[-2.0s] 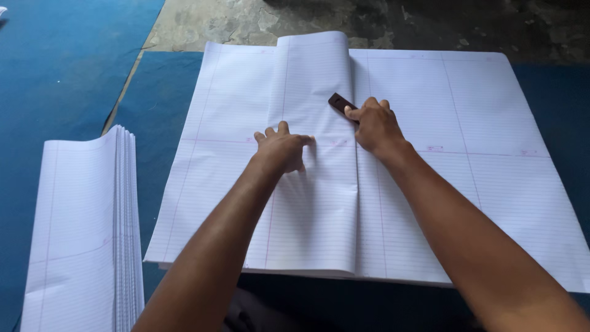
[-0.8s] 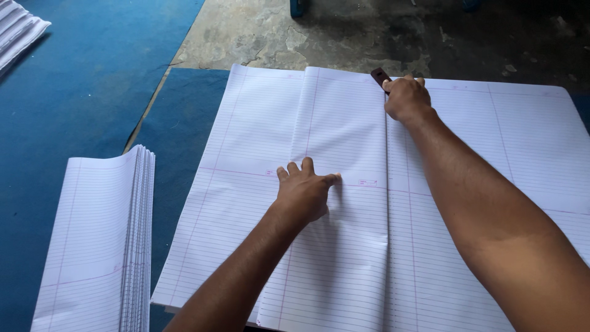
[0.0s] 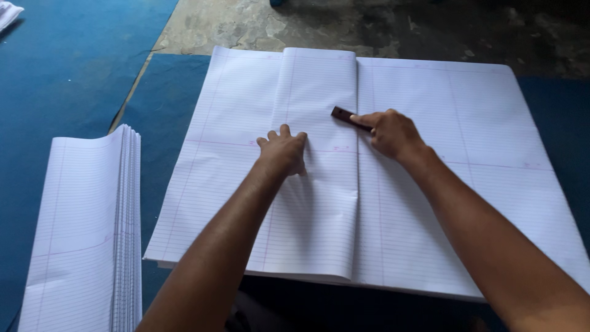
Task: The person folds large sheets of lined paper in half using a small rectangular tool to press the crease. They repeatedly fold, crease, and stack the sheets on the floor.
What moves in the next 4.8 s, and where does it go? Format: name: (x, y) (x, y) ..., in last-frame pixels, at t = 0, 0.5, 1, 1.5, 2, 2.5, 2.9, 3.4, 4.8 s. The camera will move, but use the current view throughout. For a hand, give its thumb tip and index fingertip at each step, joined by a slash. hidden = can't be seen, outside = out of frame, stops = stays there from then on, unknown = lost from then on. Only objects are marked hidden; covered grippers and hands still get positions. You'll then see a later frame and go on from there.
dark brown rectangular creasing tool: (356, 121) (353, 166) (354, 213) (358, 261) (429, 196) (478, 187) (477, 186) (504, 203) (504, 203)
narrow folded bunch of lined paper: (313, 152) (310, 146) (310, 144) (308, 143) (305, 143) (300, 145) (290, 141) (317, 117) (276, 142)
left hand: (302, 176)/(304, 135) (301, 168)/(300, 132) (301, 164)/(299, 129) (298, 163)/(297, 128) (307, 157)/(306, 145) (349, 164)/(324, 135) (327, 145)/(324, 141) (309, 71)/(310, 80) (242, 141)/(232, 128)
right hand: (372, 136)/(354, 119) (370, 169)/(348, 161) (375, 208)/(347, 207) (381, 253)/(348, 252) (443, 205)/(420, 185) (476, 206)/(479, 184) (446, 178)/(457, 174) (355, 131)/(345, 145) (304, 160)/(315, 138)

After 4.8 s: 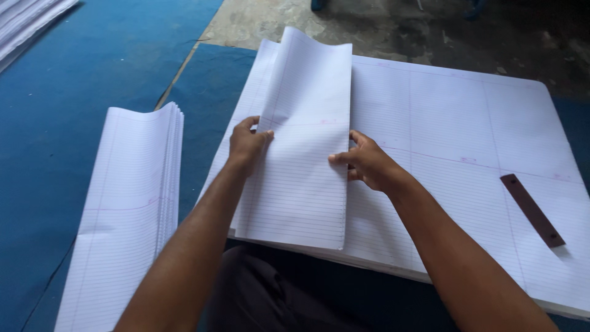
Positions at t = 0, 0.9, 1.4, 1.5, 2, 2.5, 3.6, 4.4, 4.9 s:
narrow folded bunch of lined paper: (303, 136) (122, 170) (142, 208) (144, 207) (151, 207) (153, 209) (140, 194) stops
left hand: (270, 133)/(261, 120) (110, 165)/(101, 153) (133, 211)/(122, 203) (135, 214)/(120, 208) (137, 215)/(118, 210) (160, 219)/(128, 209) (143, 192)/(114, 175) (251, 118)/(237, 92) (393, 176)/(404, 160)
right hand: (329, 156)/(339, 137) (178, 179)/(192, 148) (187, 223)/(202, 193) (189, 225)/(205, 192) (193, 229)/(214, 191) (190, 240)/(221, 208) (165, 206)/(192, 167) (287, 131)/(292, 104) (452, 171)/(464, 146)

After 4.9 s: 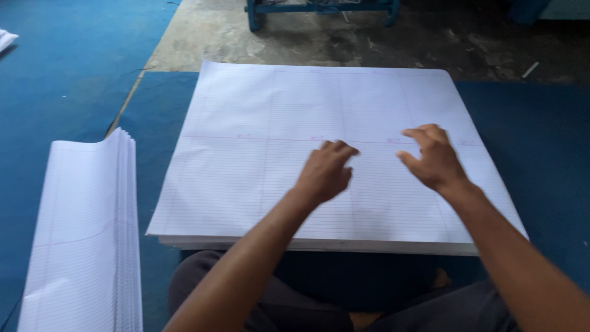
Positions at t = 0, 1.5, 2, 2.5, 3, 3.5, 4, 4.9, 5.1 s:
wide bunch of large lined paper sheets: (337, 140) (337, 140) (337, 139) (337, 139) (334, 139) (335, 138) (337, 137) (326, 142) (326, 141)
left hand: (349, 170)/(356, 154) (451, 248)/(449, 243) (458, 233)/(451, 232) (460, 230)/(454, 228) (476, 234)/(455, 213) (445, 170)/(434, 176) (414, 148)/(410, 154) (436, 149)/(404, 140) (434, 148)/(405, 140)
right hand: (399, 157)/(405, 133) (496, 226)/(506, 237) (493, 231)/(502, 238) (508, 190)/(496, 213) (494, 236)/(487, 247) (453, 232)/(465, 247) (451, 261)/(470, 269) (452, 270)/(476, 277) (453, 270)/(476, 278)

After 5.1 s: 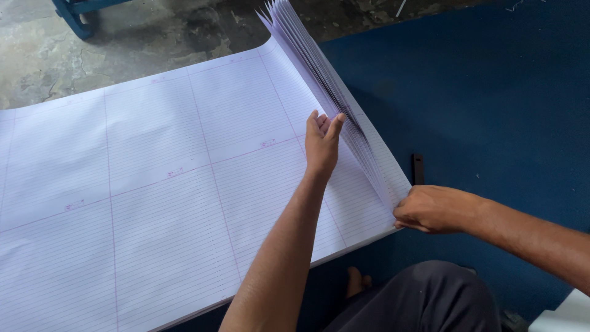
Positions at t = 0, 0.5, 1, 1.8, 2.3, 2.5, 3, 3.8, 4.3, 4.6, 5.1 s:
left hand: (342, 114)/(315, 112) (340, 119)/(317, 108) (352, 120)/(336, 115) (351, 123)/(338, 115) (352, 121)/(337, 115) (350, 121)/(336, 115) (350, 120)/(337, 115) (348, 127)/(346, 112) (346, 123)/(345, 125) (342, 124)/(341, 127) (335, 114)/(313, 106)
right hand: (395, 229)/(417, 228) (396, 229)/(417, 228) (397, 230)/(416, 228) (398, 229)/(412, 227) (399, 230)/(413, 228) (398, 230)/(414, 229) (399, 229)/(412, 228) (398, 230)/(411, 227) (400, 230)/(417, 229) (394, 230)/(420, 214) (376, 128)/(376, 148)

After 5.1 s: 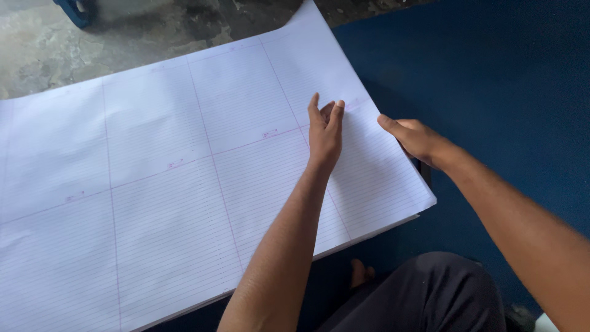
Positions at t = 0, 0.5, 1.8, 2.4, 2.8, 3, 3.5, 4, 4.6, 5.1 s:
wide bunch of large lined paper sheets: (206, 156) (210, 152) (213, 150) (232, 145) (251, 133) (245, 135) (206, 153) (189, 157) (180, 163) (181, 161)
left hand: (338, 104)/(316, 96) (401, 236)/(395, 161) (368, 135)/(352, 137) (288, 94)/(287, 103) (241, 119)/(238, 124) (209, 139)/(205, 142) (143, 179)/(135, 181) (105, 191)/(96, 194) (86, 198)/(78, 200) (89, 198)/(82, 202)
right hand: (380, 118)/(380, 139) (386, 113)/(384, 124) (376, 113)/(381, 119) (287, 131)/(296, 124) (242, 162)/(262, 153) (253, 149)/(263, 134) (252, 149)/(270, 107) (240, 150)/(252, 110) (233, 153)/(243, 113) (235, 152)/(245, 115)

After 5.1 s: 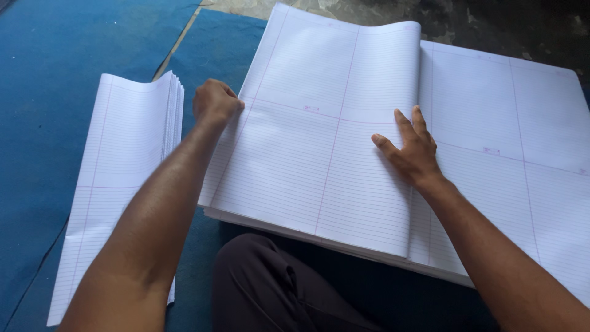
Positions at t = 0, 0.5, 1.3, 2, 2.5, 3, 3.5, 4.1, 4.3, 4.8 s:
dark brown rectangular creasing tool: hidden hidden hidden hidden (560, 235) (554, 267) (558, 267) (568, 173) (471, 151) (371, 180)
wide bunch of large lined paper sheets: (324, 119) (323, 119) (323, 121) (299, 117) (285, 115) (278, 113) (279, 114) (291, 112) (293, 116) (300, 117)
left hand: (244, 104)/(237, 104) (243, 104)/(237, 105) (276, 125)/(249, 111) (289, 144)/(275, 109) (275, 143)/(286, 95) (270, 141)/(283, 100) (271, 142)/(285, 101) (282, 139)/(296, 103) (285, 140)/(299, 104) (292, 142)/(303, 106)
right hand: (375, 139)/(399, 113) (396, 126)/(414, 106) (393, 123)/(409, 110) (522, 182)/(531, 176) (562, 232)/(557, 231) (555, 267)/(556, 263) (563, 275)/(570, 272) (549, 197)/(584, 172) (462, 178)/(465, 147) (380, 194)/(354, 184)

